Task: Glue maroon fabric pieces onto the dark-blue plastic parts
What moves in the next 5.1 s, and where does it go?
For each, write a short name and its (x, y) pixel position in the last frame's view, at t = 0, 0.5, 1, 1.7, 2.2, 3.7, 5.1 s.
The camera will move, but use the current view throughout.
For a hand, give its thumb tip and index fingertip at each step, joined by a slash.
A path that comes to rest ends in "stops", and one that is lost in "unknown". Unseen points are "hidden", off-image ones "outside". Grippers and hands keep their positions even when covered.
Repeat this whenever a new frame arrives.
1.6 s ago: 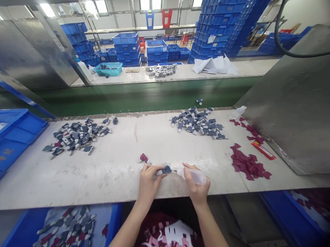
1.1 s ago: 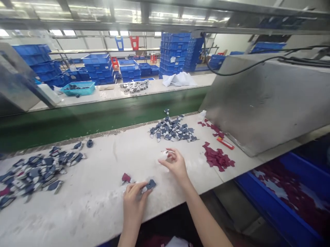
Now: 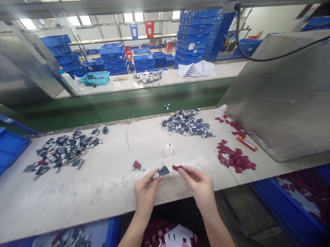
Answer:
dark-blue plastic part: (162, 172) (163, 174) (162, 176) (162, 180) (159, 180) (161, 165) (166, 182)
maroon fabric piece: (176, 167) (164, 177) (163, 179) (165, 183) (163, 182) (162, 168) (168, 177)
left hand: (161, 176)/(159, 169) (163, 180)/(162, 173) (165, 183)/(161, 174) (164, 184)/(163, 177) (160, 186)/(157, 175) (125, 126)/(124, 119) (159, 185)/(165, 178)
right hand: (181, 168)/(180, 166) (166, 178)/(167, 176) (167, 179)/(165, 176) (167, 180)/(161, 175) (164, 177)/(158, 174) (165, 162)/(161, 159) (163, 187)/(165, 169)

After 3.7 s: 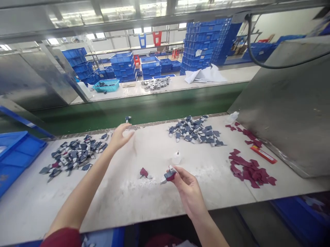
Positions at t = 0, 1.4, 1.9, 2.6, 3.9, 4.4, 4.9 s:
dark-blue plastic part: (170, 174) (178, 197) (172, 214) (164, 184) (152, 198) (158, 185) (141, 177)
maroon fabric piece: (171, 178) (180, 193) (171, 210) (163, 184) (151, 196) (159, 187) (142, 177)
dark-blue part with maroon fabric: (144, 173) (144, 173) (144, 173) (145, 173) (148, 197) (153, 186) hidden
pile of maroon fabric pieces: (251, 171) (251, 171) (251, 171) (251, 171) (251, 171) (251, 171) (241, 162)
left hand: (134, 131)/(133, 125) (169, 197)/(175, 190) (166, 205)/(174, 202) (145, 176)/(146, 166) (152, 199)/(154, 183) (158, 184)/(156, 177) (140, 180)/(140, 173)
right hand: (174, 172)/(170, 168) (173, 200)/(175, 179) (176, 204)/(172, 207) (171, 189)/(164, 181) (157, 201)/(154, 190) (177, 190)/(175, 179) (229, 165)/(238, 151)

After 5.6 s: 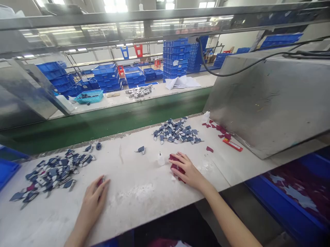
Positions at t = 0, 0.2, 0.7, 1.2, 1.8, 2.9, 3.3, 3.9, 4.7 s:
translucent glue bottle: (161, 160) (161, 160) (161, 160) (157, 169) (164, 169) (153, 173) stops
dark-blue plastic part: (102, 181) (99, 181) (94, 182) stops
maroon fabric piece: (101, 181) (99, 181) (94, 180) stops
dark-blue plastic part: (141, 150) (141, 150) (143, 153) (135, 184) (131, 191) (83, 163) (53, 165) hidden hidden
dark-blue plastic part: hidden hidden hidden hidden hidden hidden hidden (189, 136) (151, 198)
left hand: (107, 188)/(110, 181) (106, 175)/(109, 170) (143, 154)/(144, 152) (132, 181)/(141, 181) (125, 188)/(138, 197) (94, 162)/(89, 167) (60, 162)/(59, 163) (119, 185)/(121, 183) (154, 208)/(149, 189)
right hand: (174, 167)/(170, 160) (195, 153)/(192, 148) (172, 170)/(170, 166) (153, 188)/(150, 169) (155, 189)/(158, 171) (174, 167)/(172, 159) unknown

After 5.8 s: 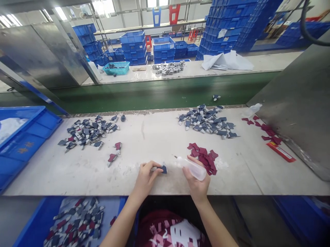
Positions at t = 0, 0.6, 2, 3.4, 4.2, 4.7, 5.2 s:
translucent glue bottle: (193, 169) (185, 167) (183, 169) (186, 149) (172, 149) stops
maroon fabric piece: hidden hidden hidden hidden hidden (198, 151) (194, 159)
dark-blue plastic part: (216, 97) (216, 97) (216, 97) (216, 97) (160, 97) (167, 129) (163, 136)
left hand: (161, 168)/(161, 169) (162, 169)/(162, 166) (164, 170)/(162, 166) (158, 163)/(155, 147) (159, 101)/(159, 100) (156, 137)/(158, 133) (162, 170)/(163, 167)
right hand: (182, 167)/(185, 159) (178, 164)/(177, 163) (176, 166)/(176, 164) (181, 152)/(189, 151) (194, 147)/(196, 143) (201, 146)/(197, 152) (196, 160)/(193, 157)

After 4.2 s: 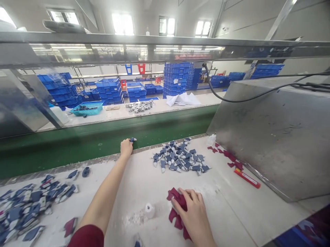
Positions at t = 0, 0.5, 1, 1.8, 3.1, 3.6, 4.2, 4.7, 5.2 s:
dark-blue plastic part: (138, 244) (138, 244) outside outside outside outside outside outside outside
maroon fabric piece: hidden (178, 206) (175, 230) outside outside outside outside outside outside
dark-blue plastic part: (132, 141) (137, 187) stops
left hand: (133, 142)/(133, 140) (128, 196)/(132, 188) outside outside outside outside outside outside outside
right hand: (174, 197)/(177, 190) (180, 200)/(179, 206) (176, 232)/(174, 221) outside outside outside outside outside outside

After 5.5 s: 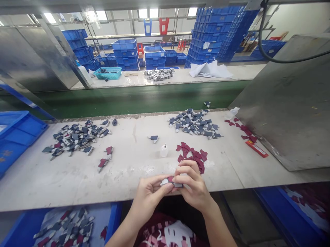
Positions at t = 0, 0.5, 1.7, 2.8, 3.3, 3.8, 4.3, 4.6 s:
translucent glue bottle: (164, 151) (164, 151) (164, 151) hidden (185, 163) (176, 166) (175, 166) (178, 167)
dark-blue plastic part: (172, 182) (172, 183) (122, 163) hidden (114, 159) stops
maroon fabric piece: (171, 179) (174, 180) (125, 162) hidden (114, 158) stops
dark-blue plastic part: (207, 104) (207, 104) (207, 104) (179, 97) (160, 158) (156, 165) stops
left hand: (174, 184)/(175, 178) (175, 185)/(176, 177) (125, 164)/(123, 163) (171, 108)/(174, 106) (152, 164)/(155, 160) (150, 170)/(154, 166) stops
right hand: (177, 178)/(170, 182) (173, 184)/(176, 184) (169, 168)/(165, 160) unknown

